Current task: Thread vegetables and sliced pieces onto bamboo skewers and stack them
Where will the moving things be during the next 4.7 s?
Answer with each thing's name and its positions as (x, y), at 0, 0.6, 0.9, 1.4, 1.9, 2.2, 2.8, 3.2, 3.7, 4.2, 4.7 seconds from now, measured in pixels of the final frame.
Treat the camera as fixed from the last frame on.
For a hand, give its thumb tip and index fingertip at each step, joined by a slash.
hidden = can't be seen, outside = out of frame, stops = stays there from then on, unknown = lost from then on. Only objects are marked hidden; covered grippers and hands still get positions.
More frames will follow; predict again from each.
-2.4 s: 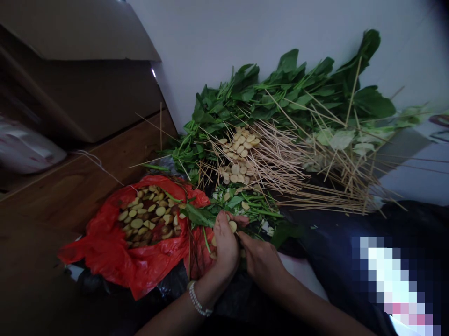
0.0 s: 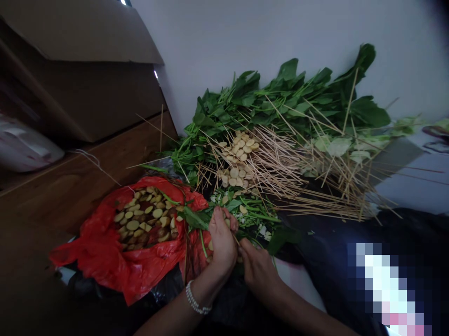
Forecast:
bamboo skewer: (239, 244) (244, 233) (246, 230) (253, 223) (250, 222) (249, 222) (250, 225) (239, 240) (236, 244) stops
round potato slice: (227, 222) (238, 224) (240, 221) (247, 214) (244, 214) (244, 213) (244, 217) (232, 233) (229, 238) stops
round potato slice: hidden (233, 214) (233, 211) (242, 205) (238, 204) (238, 204) (238, 208) (225, 224) (221, 229) stops
small potato slice: hidden hidden hidden hidden hidden (230, 252) (211, 215) (203, 214) (203, 212) (204, 212) (207, 214)
left hand: (219, 206)/(229, 218) (224, 203)/(242, 206) (220, 207)/(229, 206) (231, 264)/(239, 255) (230, 257)/(234, 252) (231, 258)/(239, 252) (207, 212)/(211, 206) (204, 211)/(208, 209) (202, 209)/(203, 209) (204, 211)/(201, 209) (207, 212)/(204, 207)
right hand: (243, 250)/(238, 261) (244, 236)/(238, 244) (247, 233)/(245, 245) (252, 225)/(248, 236) (252, 226)/(247, 235) (252, 225)/(247, 235) (251, 228)/(247, 240) (241, 242)/(240, 256) (238, 248)/(237, 261) stops

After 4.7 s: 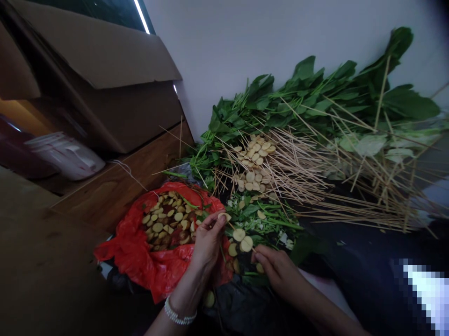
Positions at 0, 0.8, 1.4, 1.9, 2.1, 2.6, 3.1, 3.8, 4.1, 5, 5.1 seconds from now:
bamboo skewer: (254, 250) (252, 254) (252, 256) (254, 253) (254, 253) (254, 254) (261, 247) (289, 151) hidden hidden hidden
round potato slice: (246, 244) (245, 247) (245, 248) (246, 245) (246, 246) (246, 246) (239, 230) (272, 143) hidden hidden hidden
round potato slice: (239, 234) (237, 238) (237, 238) (238, 237) (239, 236) (239, 235) (230, 222) (265, 138) hidden hidden hidden
small potato slice: (225, 217) (228, 222) (230, 223) (232, 223) (232, 223) (233, 224) (222, 213) (260, 133) hidden hidden hidden
left hand: (226, 216)/(223, 211) (224, 216)/(230, 220) (226, 218)/(232, 221) (227, 217)/(234, 220) (228, 217)/(234, 220) (230, 218)/(237, 221) (215, 206)/(224, 202) (243, 232)/(242, 223) (247, 234)/(247, 237) (234, 231)/(233, 232) (222, 223)/(222, 223)
right hand: (256, 254)/(254, 267) (256, 259)/(251, 270) (255, 260)/(253, 273) (258, 258)/(254, 269) (257, 258)/(254, 271) (253, 256)/(256, 273) (273, 256)/(265, 266) (296, 159)/(288, 161) (304, 160)/(296, 159) (324, 214)/(317, 215) (323, 217)/(316, 218)

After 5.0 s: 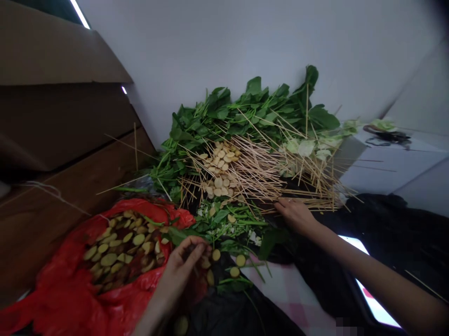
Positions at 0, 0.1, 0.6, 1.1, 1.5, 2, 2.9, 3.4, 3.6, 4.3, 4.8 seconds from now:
bamboo skewer: hidden (288, 206) (252, 239) (256, 241) (257, 241) (256, 242) (250, 249) (249, 250) (248, 251) (229, 257) (227, 257)
round potato slice: (216, 255) (216, 255) (216, 255) (216, 255) (207, 264) (202, 251) (197, 236) (200, 237) (201, 235) (202, 238) (206, 241)
left hand: (204, 244)/(204, 246) (190, 239)/(191, 238) (198, 259)/(204, 258) (205, 266)/(205, 266) (207, 268)/(211, 263) (205, 254)/(205, 246) (198, 239)/(196, 238) (201, 240)/(198, 236) (204, 237)/(202, 234) (200, 234)/(207, 234) (206, 238)/(212, 239)
right hand: (283, 209)/(278, 211) (282, 213)/(277, 214) (244, 239)/(230, 233) (247, 241)/(233, 233) (246, 242)/(234, 233) (247, 244)/(234, 234) (246, 251)/(226, 240) (243, 253)/(225, 242) (243, 252)/(225, 241) (232, 261)/(222, 260) (231, 261)/(221, 267)

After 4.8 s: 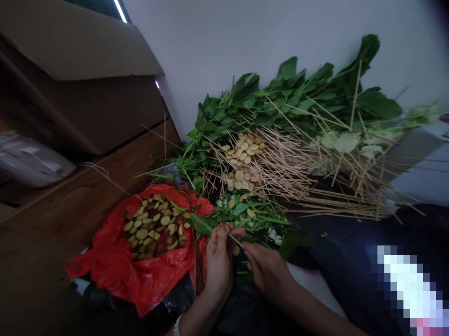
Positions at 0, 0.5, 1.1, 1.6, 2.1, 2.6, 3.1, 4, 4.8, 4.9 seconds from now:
bamboo skewer: (245, 248) (247, 248) (251, 235) (252, 234) (246, 245) (245, 247) (243, 248) (242, 249) (239, 252) (237, 253)
round potato slice: (226, 230) (238, 237) (239, 223) (239, 223) (233, 233) (230, 237) (229, 239) (230, 239) (225, 235) (223, 233)
round potato slice: (227, 270) (227, 270) (227, 270) (228, 270) (210, 222) (213, 223) (214, 225) (219, 228) (219, 224) (217, 222)
left hand: (226, 227)/(231, 229) (239, 233)/(243, 235) (220, 230)/(226, 230) (231, 271)/(230, 269) (212, 224)/(211, 218) (216, 224)/(214, 221) (217, 225)/(215, 221) (218, 223)/(224, 223) (217, 214)/(223, 219) (214, 212)/(221, 218)
right hand: (249, 253)/(238, 257) (249, 249)/(240, 254) (252, 238)/(247, 242) (253, 238)/(247, 243) (248, 248)/(238, 249) (246, 252)/(236, 255) (247, 253)/(238, 257) (247, 255)/(238, 257) (241, 256)/(236, 261) (241, 258)/(237, 269)

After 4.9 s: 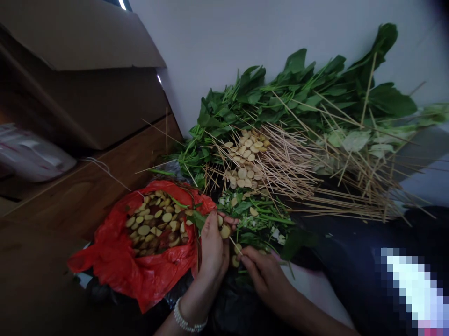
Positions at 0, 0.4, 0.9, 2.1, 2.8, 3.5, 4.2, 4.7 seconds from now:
bamboo skewer: (240, 252) (243, 252) (246, 248) (265, 222) (254, 232) (245, 248) stops
round potato slice: (225, 231) (232, 229) (235, 224) (257, 212) (247, 225) (235, 242) stops
round potato slice: (220, 220) (227, 219) (231, 215) (253, 201) (240, 214) (226, 233) stops
small potato slice: hidden hidden hidden (237, 247) (217, 217) (212, 215) stops
left hand: (217, 211)/(223, 217) (223, 208)/(229, 216) (227, 205)/(233, 212) (238, 246)/(237, 248) (216, 222)/(213, 213) (211, 218)/(207, 214) (216, 220)/(212, 211) (213, 213)/(220, 213)
right hand: (243, 258)/(239, 268) (246, 257)/(244, 269) (249, 253)/(245, 265) (265, 226)/(259, 232) (257, 236)/(251, 245) (248, 252)/(243, 263) stops

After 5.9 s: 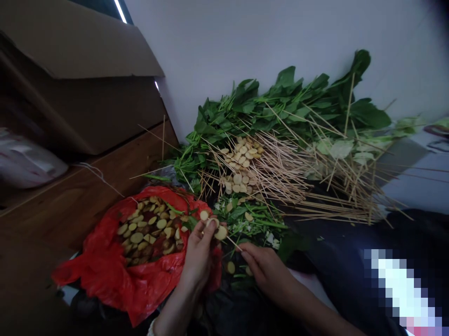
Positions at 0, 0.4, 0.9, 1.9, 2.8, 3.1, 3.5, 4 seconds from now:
bamboo skewer: (237, 247) (243, 237) (264, 166) hidden hidden hidden hidden hidden
round potato slice: (221, 232) (216, 224) (241, 154) hidden hidden hidden hidden hidden
round potato slice: (213, 223) (206, 218) (234, 151) hidden hidden hidden hidden hidden
small potato slice: (204, 216) (196, 211) (224, 150) hidden hidden hidden hidden hidden
left hand: (217, 222)/(215, 220) (208, 217)/(208, 214) (213, 227)/(213, 219) (221, 232)/(220, 225) (221, 233)/(219, 227) stops
right hand: (243, 254)/(237, 260) (261, 249)/(257, 258) (268, 174)/(264, 177) (329, 210)/(324, 210) (325, 207)/(320, 209) (337, 211)/(329, 211) (331, 209)/(324, 209) (335, 218)/(327, 218)

